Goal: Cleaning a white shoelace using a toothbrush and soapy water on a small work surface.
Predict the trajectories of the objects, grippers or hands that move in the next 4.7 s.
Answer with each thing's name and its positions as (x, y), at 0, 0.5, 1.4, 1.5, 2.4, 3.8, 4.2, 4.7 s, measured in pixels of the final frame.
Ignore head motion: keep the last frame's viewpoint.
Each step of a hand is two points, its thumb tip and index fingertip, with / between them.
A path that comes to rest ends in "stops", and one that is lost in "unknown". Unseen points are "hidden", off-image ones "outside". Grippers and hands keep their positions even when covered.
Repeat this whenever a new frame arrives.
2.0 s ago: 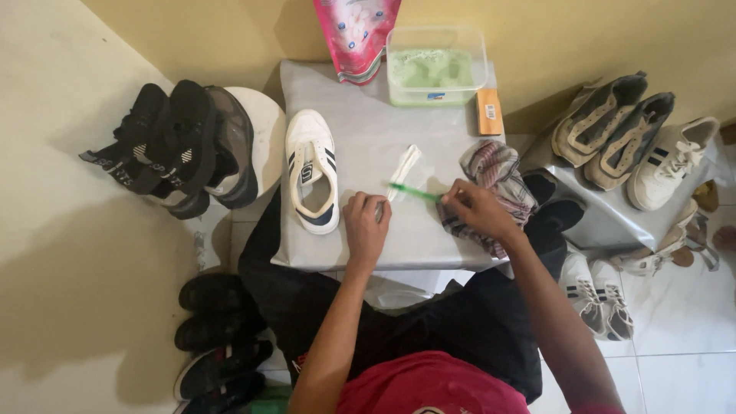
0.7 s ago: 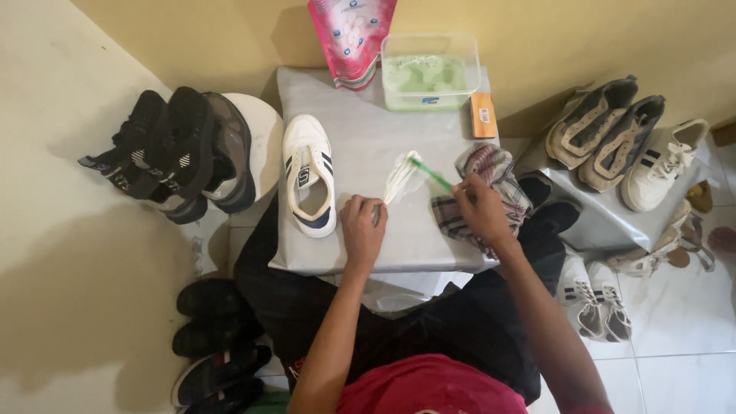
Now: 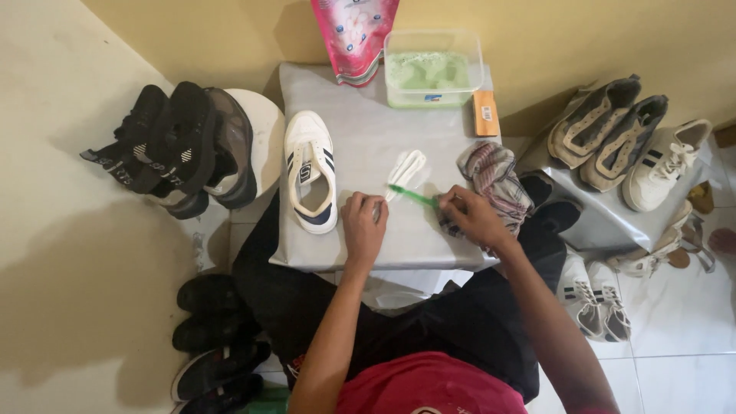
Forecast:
green toothbrush: (419, 198) (415, 201) (434, 181) (426, 189) (428, 196) (433, 190) (422, 207) (421, 201)
right hand: (442, 208)/(443, 206) (439, 209)/(440, 210) (453, 196)/(454, 196) (450, 203)/(454, 203) (450, 209)/(453, 206) (453, 204)/(454, 204) (445, 213)/(448, 211) (443, 212)/(445, 211)

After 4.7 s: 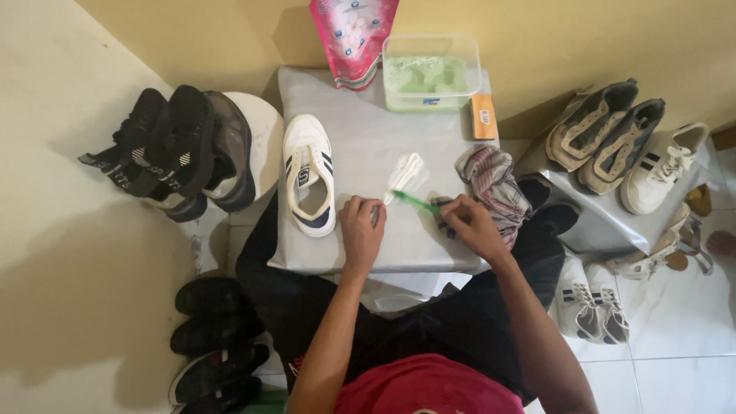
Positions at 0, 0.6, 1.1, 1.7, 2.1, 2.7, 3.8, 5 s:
green toothbrush: (420, 204) (425, 190) (420, 202) (428, 191) (415, 200) (432, 187) (427, 188) (426, 190)
right hand: (442, 215)/(444, 213) (445, 206)/(446, 204) (443, 214)/(446, 212) (447, 206)/(447, 203) (438, 211)/(436, 209) (451, 202)/(449, 202) stops

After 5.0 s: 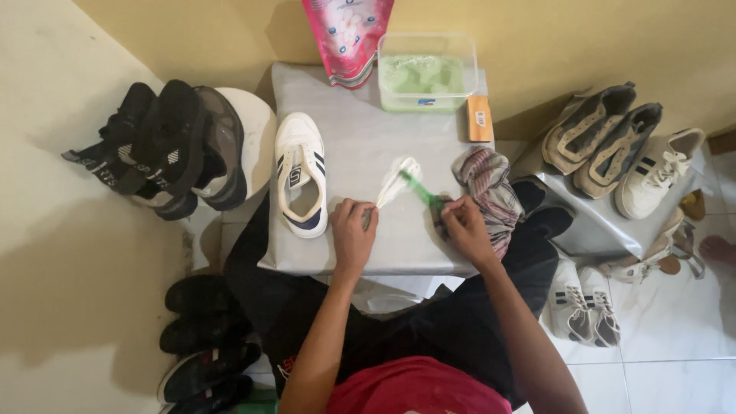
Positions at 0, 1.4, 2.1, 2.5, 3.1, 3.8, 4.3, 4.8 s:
green toothbrush: (422, 192) (417, 207) (416, 209) (423, 196) (418, 203) (419, 203) (417, 203) (462, 181)
plaid cloth: (488, 194) (488, 194) (488, 194) (488, 194) (488, 194) (488, 194) (488, 194) (508, 241)
right hand: (445, 211)/(447, 209) (442, 226)/(443, 219) (444, 226)/(443, 219) (447, 218)/(447, 216) (441, 221)/(444, 220) (438, 217)/(445, 220) (440, 213)/(446, 216) (467, 204)/(472, 197)

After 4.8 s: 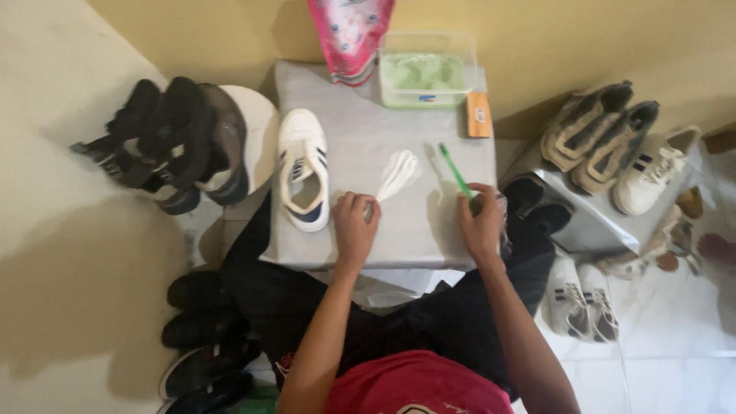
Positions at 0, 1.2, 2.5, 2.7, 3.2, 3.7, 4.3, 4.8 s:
green toothbrush: (458, 175) (414, 203) (418, 195) (418, 196) (417, 197) (416, 197) (420, 193) (412, 202)
right hand: (463, 198)/(468, 190) (433, 214)/(435, 213) (441, 214)/(437, 208) (441, 214)/(436, 210) (435, 211)/(433, 207) (436, 211)/(432, 208) (436, 208)/(437, 207) (431, 211)/(436, 214)

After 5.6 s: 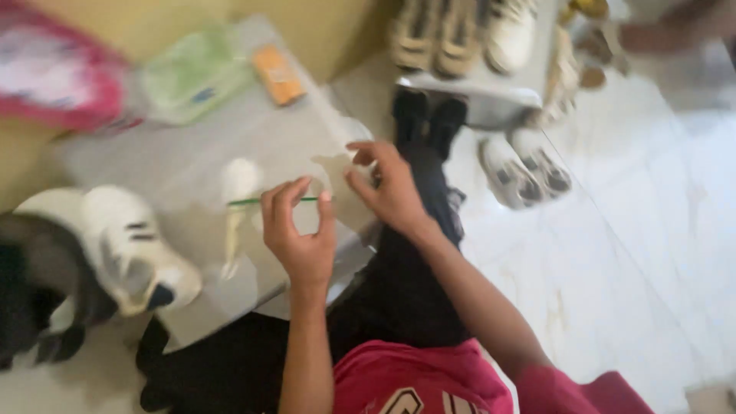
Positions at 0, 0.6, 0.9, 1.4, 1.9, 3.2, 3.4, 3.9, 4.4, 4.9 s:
green toothbrush: (274, 201) (274, 201) (274, 201) (274, 201) (274, 201) (411, 161) (411, 161) (420, 150) (424, 150) (414, 160)
white shoelace: (237, 205) (237, 205) (237, 205) (237, 205) (237, 205) (237, 205) (390, 144) (395, 153) stops
plaid cloth: hidden (404, 202) (417, 190) (431, 200) (484, 222) (472, 150) stops
left hand: (325, 191)/(310, 178) (481, 199)/(469, 186) (457, 191)/(442, 177) (369, 168)/(377, 164) (518, 219)/(502, 215) (377, 197)/(381, 188) (375, 198)/(375, 185) (373, 200)/(376, 196) (372, 206)/(376, 204) (372, 207)/(376, 205)
right hand: (349, 176)/(351, 147) (445, 184)/(448, 182) (430, 225)/(440, 230) (445, 215)/(440, 212) (515, 226)/(497, 225) (433, 203)/(435, 188) (439, 196)/(442, 189) (446, 184)/(447, 189) (444, 184)/(446, 188) (441, 191)/(438, 191)

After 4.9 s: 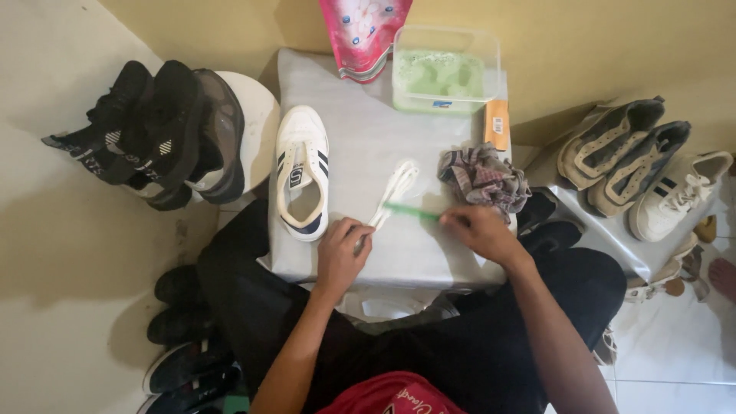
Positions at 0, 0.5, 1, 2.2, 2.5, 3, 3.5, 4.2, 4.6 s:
green toothbrush: (416, 213) (420, 213) (425, 209) (421, 196) (420, 198) (432, 190) (421, 196) (420, 194) (423, 184)
left hand: (368, 235)/(372, 233) (368, 235)/(372, 233) (369, 235)/(373, 232) (370, 234)/(373, 231) (369, 234)/(373, 231) (369, 234)/(373, 231) (373, 234)/(372, 230) (372, 232)/(373, 223) (369, 230)/(370, 218)
right hand: (446, 222)/(443, 221) (452, 222)/(449, 216) (451, 221)/(448, 210) (447, 211)/(442, 203) (448, 217)/(441, 204) (459, 211)/(454, 199) (454, 214)/(446, 207) (449, 210)/(444, 201) (448, 205)/(442, 196)

